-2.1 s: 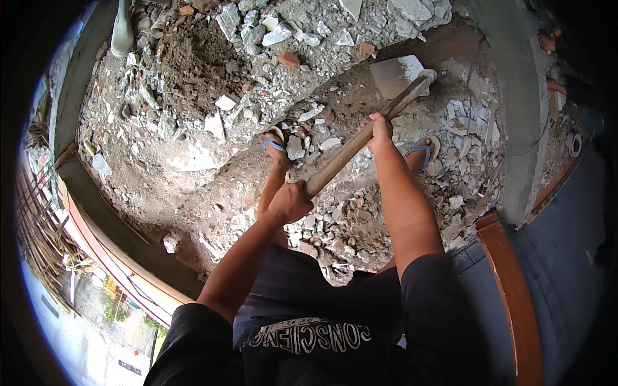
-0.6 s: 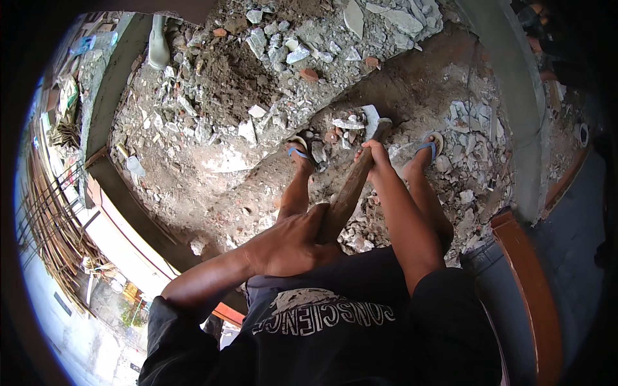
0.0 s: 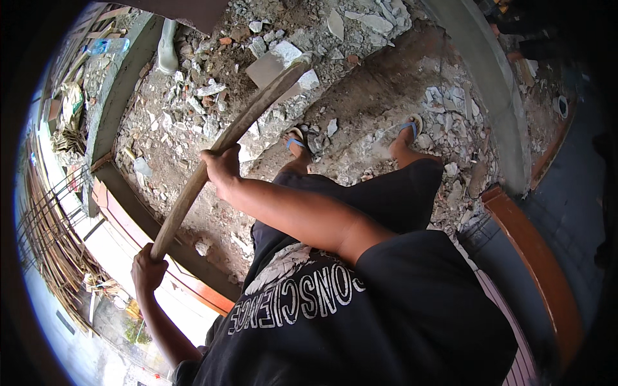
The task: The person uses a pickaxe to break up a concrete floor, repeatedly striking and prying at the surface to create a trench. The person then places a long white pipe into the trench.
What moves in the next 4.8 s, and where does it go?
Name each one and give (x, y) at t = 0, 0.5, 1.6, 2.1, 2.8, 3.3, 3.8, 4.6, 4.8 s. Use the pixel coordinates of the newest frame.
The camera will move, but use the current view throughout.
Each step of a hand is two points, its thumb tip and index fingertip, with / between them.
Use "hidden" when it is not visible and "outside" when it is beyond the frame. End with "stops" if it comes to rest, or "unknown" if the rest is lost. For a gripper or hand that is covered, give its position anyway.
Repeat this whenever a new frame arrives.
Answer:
hoe with wooden handle: (241, 124) (351, 145) (342, 129) (331, 136) (319, 146) (343, 139) (333, 146) (323, 142) (337, 131)
left hand: (163, 262)/(159, 248) (287, 208)/(285, 190) (302, 189)/(298, 183) (289, 202)/(288, 194) (278, 213)/(278, 204) (296, 195)/(295, 189) (279, 202)/(278, 195) (272, 203)/(271, 195) (296, 195)/(292, 190)
right hand: (206, 151)/(227, 145) (357, 127)/(362, 129) (334, 131)/(341, 135) (322, 140)/(328, 142) (310, 149)/(317, 151) (334, 140)/(341, 141) (322, 148)/(330, 149) (313, 146)/(319, 148) (327, 135)/(334, 136)

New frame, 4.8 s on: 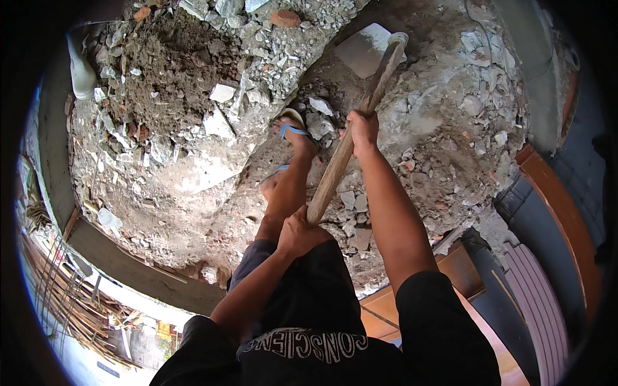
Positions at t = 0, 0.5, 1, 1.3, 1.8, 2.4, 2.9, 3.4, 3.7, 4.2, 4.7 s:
hoe with wooden handle: (366, 108) (328, 146) (350, 144) (355, 150) (417, 164) (153, 279) (379, 263) (346, 191) (347, 140) (320, 185) (332, 143)
left hand: (322, 229)/(312, 220) (301, 272)/(293, 259) (329, 271)/(309, 232) (368, 243)/(353, 189) (459, 366)/(463, 292) (93, 374)/(99, 365) (266, 364)/(257, 340) (276, 296)/(268, 274) (297, 247)/(287, 232) (285, 288)/(278, 276) (302, 260)/(300, 245)
right hand: (348, 116)/(356, 115) (314, 154)/(322, 154) (332, 145)/(332, 147) (346, 114)/(345, 120) (392, 112)/(387, 118) (112, 311)/(134, 277) (341, 244)/(344, 233) (319, 191)/(325, 187) (329, 141)/(332, 141) (301, 196)/(305, 194) (318, 145)/(321, 148)

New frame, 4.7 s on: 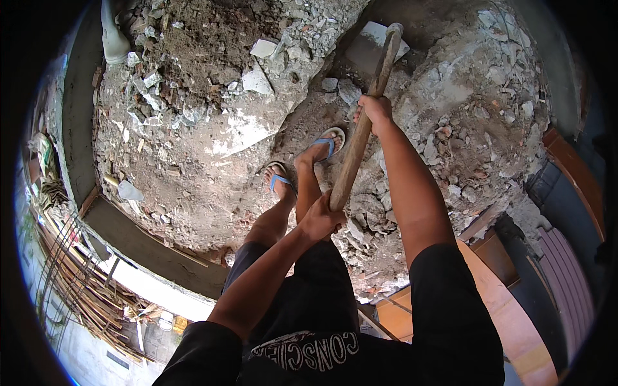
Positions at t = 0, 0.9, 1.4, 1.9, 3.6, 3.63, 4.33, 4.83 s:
hoe with wooden handle: (374, 95) (370, 140) (365, 148) (388, 129) (363, 101) (361, 101) (337, 138) (329, 160)
left hand: (344, 218)/(341, 203) (376, 244)/(367, 231) (398, 239)/(388, 225) (449, 214)/(427, 208) (298, 195)/(297, 187) (297, 194)/(296, 187) (292, 237)/(285, 228) (286, 266)/(278, 255)
right hand: (359, 102)/(361, 106) (358, 123)/(360, 125) (347, 130)/(349, 131) (366, 109)/(368, 112) (346, 106)/(359, 108) (343, 107)/(358, 108) (334, 131)/(341, 134) (321, 158)/(327, 161)

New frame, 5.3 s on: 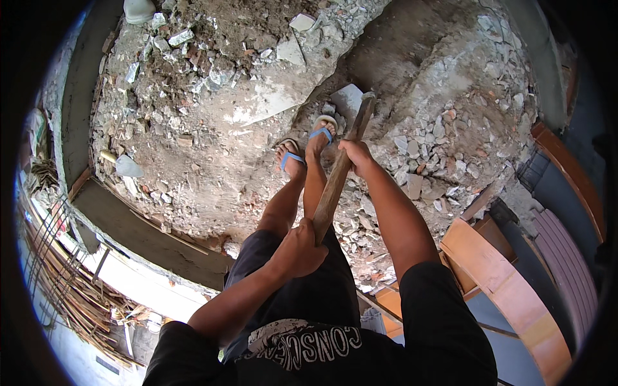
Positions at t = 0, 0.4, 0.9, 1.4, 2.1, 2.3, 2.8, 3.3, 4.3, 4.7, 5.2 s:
hoe with wooden handle: (348, 150) (348, 151) (356, 157) (407, 146) (138, 286) (193, 268) (528, 160) (513, 159) (455, 199) (435, 238) (425, 245)
left hand: (322, 244)/(310, 229) (330, 240)/(313, 225) (352, 230)/(344, 191) (470, 228)/(457, 198) (91, 361)/(87, 359) (165, 364)/(148, 352) (301, 314)/(304, 312) (277, 301)/(278, 291) (191, 262)/(192, 251) (181, 232)/(183, 220) (192, 198)/(196, 195)
right hand: (340, 144)/(342, 145) (342, 140)/(345, 142) (348, 136)/(348, 139) (394, 125)/(392, 131) (137, 213)/(155, 199) (199, 184)/(223, 162) (521, 160)/(523, 163) (516, 174)/(514, 175) (445, 209)/(443, 207) (423, 247)/(424, 249) (410, 265)/(411, 264)

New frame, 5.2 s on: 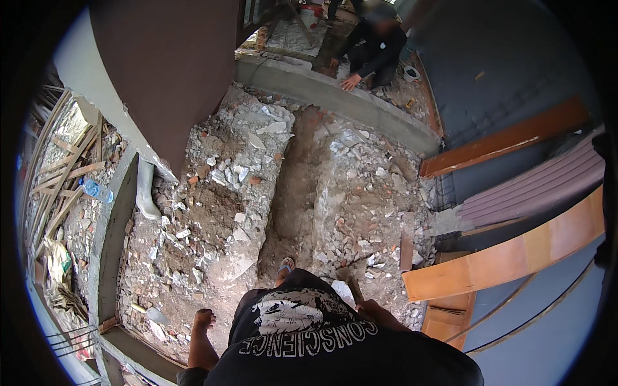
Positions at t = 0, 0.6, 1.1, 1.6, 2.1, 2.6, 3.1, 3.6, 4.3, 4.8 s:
hoe with wooden handle: (355, 292) (369, 264) (373, 219) (379, 156) (386, 119) (396, 86) (403, 66) (378, 47) (341, 45) (338, 52)
left hand: (212, 312)/(214, 311) (222, 260)/(222, 258) (243, 190)/(245, 190) (260, 120)/(260, 122) (269, 122)/(267, 125) (282, 92)/(281, 96) (296, 86)/(297, 88) (323, 58)/(316, 63) (346, 45)/(340, 49) (344, 50)/(344, 53)
right hand: (355, 309)/(358, 309) (366, 275)/(368, 279) (373, 233)/(376, 236) (381, 164)/(383, 165) (385, 123)/(385, 125) (395, 87)/(396, 90) (402, 67)/(403, 70) (379, 48)/(380, 50) (338, 47)/(339, 49) (335, 53)/(337, 52)

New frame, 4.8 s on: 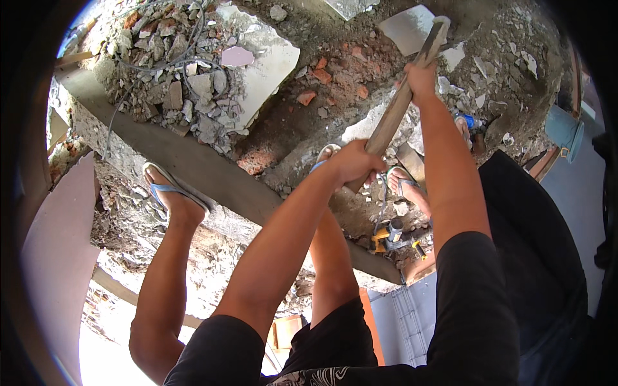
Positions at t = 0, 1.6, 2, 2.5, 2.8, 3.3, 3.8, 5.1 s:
hoe with wooden handle: (402, 98) (488, 166) (446, 280) (473, 292) (493, 299) (549, 263) hidden (427, 82)
left hand: (385, 168)/(380, 160) outside/(519, 334) outside (131, 358)/(117, 335) (173, 313)/(165, 286) (296, 285)/(286, 267) (381, 337)/(354, 309) (411, 203)/(403, 145)
right hand: (407, 67)/(422, 60) (477, 136)/(473, 147) (432, 299)/(437, 289) (455, 308)/(466, 299) (479, 315)/(486, 301) (537, 291)/(547, 266) (600, 236)/(599, 217) (414, 50)/(417, 56)

